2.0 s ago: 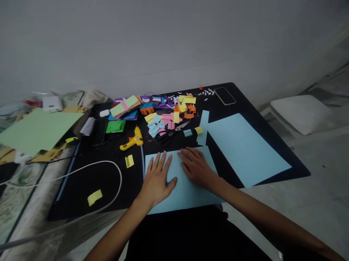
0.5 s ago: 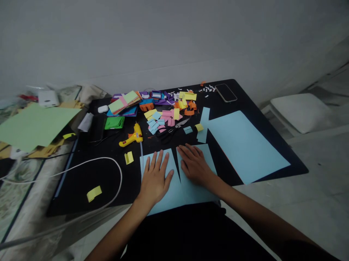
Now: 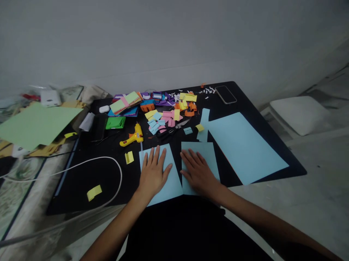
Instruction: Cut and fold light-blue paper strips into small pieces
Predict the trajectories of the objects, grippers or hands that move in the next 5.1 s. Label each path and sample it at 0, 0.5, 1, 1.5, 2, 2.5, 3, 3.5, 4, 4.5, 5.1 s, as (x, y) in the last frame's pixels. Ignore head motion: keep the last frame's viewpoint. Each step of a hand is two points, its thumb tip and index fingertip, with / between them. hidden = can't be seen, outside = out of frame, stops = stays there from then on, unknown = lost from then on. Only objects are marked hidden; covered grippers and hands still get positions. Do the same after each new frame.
light-blue paper half-sheet: (160, 175) (166, 180) (167, 153) (171, 157) (166, 163) (162, 160) (162, 163) (161, 163) (162, 164) (160, 162) (162, 165)
light-blue paper half-sheet: (200, 168) (208, 159) (211, 159) stops
left hand: (171, 164)/(166, 149) (177, 168)/(174, 154) (156, 139)/(158, 136) (146, 134)/(161, 139) (178, 142)/(177, 141) (170, 138)/(170, 140) (169, 138)/(170, 139) (170, 139)/(170, 139) (170, 139)/(170, 138) (167, 137)/(167, 137) (170, 140)/(169, 141)
right hand: (183, 169)/(179, 152) (191, 153)/(187, 149) (173, 137)/(167, 137) (175, 135)/(175, 134) (176, 135)/(174, 133) (174, 135)/(174, 136) (173, 138)/(173, 136) (205, 105)/(207, 99) (205, 101)/(209, 95) (170, 136)/(172, 136) (170, 139)/(171, 137)

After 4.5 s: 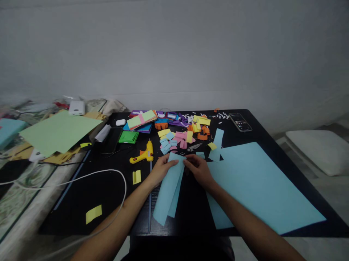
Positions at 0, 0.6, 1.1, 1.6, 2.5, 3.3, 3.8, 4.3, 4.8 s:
light-blue paper half-sheet: (170, 188) (171, 192) (171, 190) (171, 193) (169, 194) (167, 193) (167, 193) (169, 195) (171, 191)
left hand: (180, 160)/(179, 160) (182, 164)/(180, 164) (182, 164)/(178, 163) (181, 162)/(177, 166) (181, 164)/(177, 165) (181, 165)/(176, 157) (181, 165)/(176, 157) (184, 167)/(178, 160) (176, 156)/(173, 161)
right hand: (183, 160)/(183, 159) (183, 163)/(183, 161) (183, 164)/(183, 160) (183, 165)/(182, 160) (184, 165)/(183, 161) (184, 166)/(182, 162) (184, 166)/(182, 162) (183, 165)/(185, 170) (186, 162)/(188, 166)

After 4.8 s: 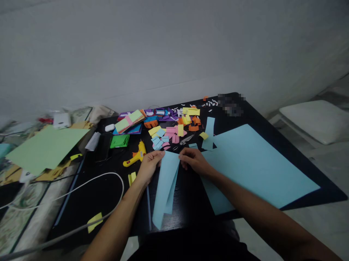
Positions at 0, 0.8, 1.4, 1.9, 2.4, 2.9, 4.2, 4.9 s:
light-blue paper half-sheet: (166, 188) (174, 169) (179, 181) (187, 179) (191, 184) (192, 185) (193, 186) (190, 183)
left hand: (167, 153)/(166, 158) (173, 161)/(169, 166) (166, 154)/(163, 157) (171, 157)/(167, 164) (173, 161)/(172, 155) (174, 163)/(174, 157) (172, 160)/(171, 156) (168, 159)/(166, 161)
right hand: (178, 157)/(181, 160) (187, 144)/(187, 146) (178, 164)/(177, 170) (176, 160)/(174, 159) (176, 158)/(177, 154) (175, 161)/(176, 156) (175, 162)/(176, 156) (177, 153)/(177, 152)

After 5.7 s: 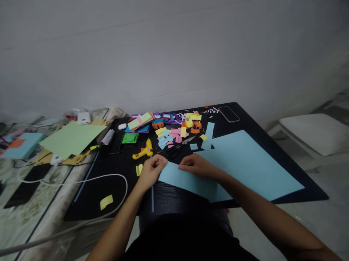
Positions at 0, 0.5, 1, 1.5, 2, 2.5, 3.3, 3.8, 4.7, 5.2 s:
light-blue paper half-sheet: (188, 181) (178, 176) (177, 176) (177, 177) (177, 177) (177, 176) stops
left hand: (168, 161)/(166, 165) (161, 171)/(161, 164) (169, 183)/(178, 173) (169, 184)/(177, 173) (169, 180)/(170, 169) (164, 179)/(164, 168) (163, 179)/(162, 168) (191, 183)/(190, 171) (164, 181)/(161, 170) (163, 181)/(161, 169)
right hand: (179, 168)/(180, 171) (189, 174)/(184, 171) (188, 182)/(183, 184) (191, 182)/(183, 176) (197, 180)/(192, 171) (174, 180)/(170, 178) (199, 175)/(195, 169) (199, 175)/(196, 168) (166, 168)/(169, 170) (183, 164)/(186, 168)

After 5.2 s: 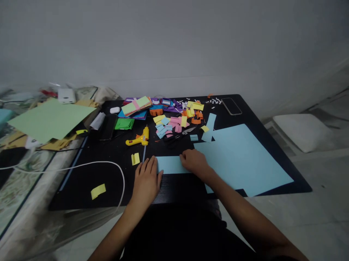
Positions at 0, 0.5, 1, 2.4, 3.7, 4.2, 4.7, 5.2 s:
left hand: (161, 170)/(158, 158) (161, 170)/(158, 159) (181, 158)/(178, 160) (147, 168)/(148, 170) (148, 158)/(153, 166) (192, 260)/(210, 220) (194, 217)/(202, 191) (167, 175)/(169, 162)
right hand: (182, 155)/(184, 158) (201, 153)/(203, 161) (185, 161)/(185, 160) (177, 169)/(178, 154) (201, 151)/(183, 162) outside/(158, 224) (180, 221)/(163, 186) (185, 175)/(177, 166)

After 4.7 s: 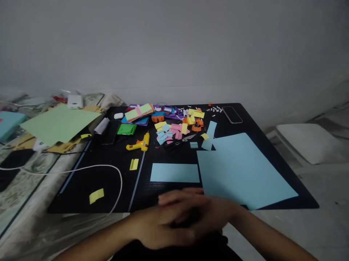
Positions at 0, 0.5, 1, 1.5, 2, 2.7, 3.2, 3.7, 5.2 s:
light-blue paper half-sheet: (175, 173) (174, 172) (173, 175) (173, 177) (173, 178) (175, 145) (177, 145) (175, 140) (180, 160)
left hand: (190, 229)/(199, 200) (165, 182)/(168, 169) (165, 184)/(167, 172) (163, 185)/(166, 175) (164, 187)/(165, 175) (162, 141)/(160, 137) (161, 142)/(155, 137) (161, 143)/(159, 138) (166, 150)/(167, 150)
right hand: (176, 231)/(160, 193) (183, 183)/(176, 173) (182, 188)/(177, 175) (182, 189)/(178, 180) (187, 186)/(181, 184) (189, 142)/(189, 140) (192, 138)/(199, 136) (189, 143)/(191, 139) (171, 150)/(170, 150)

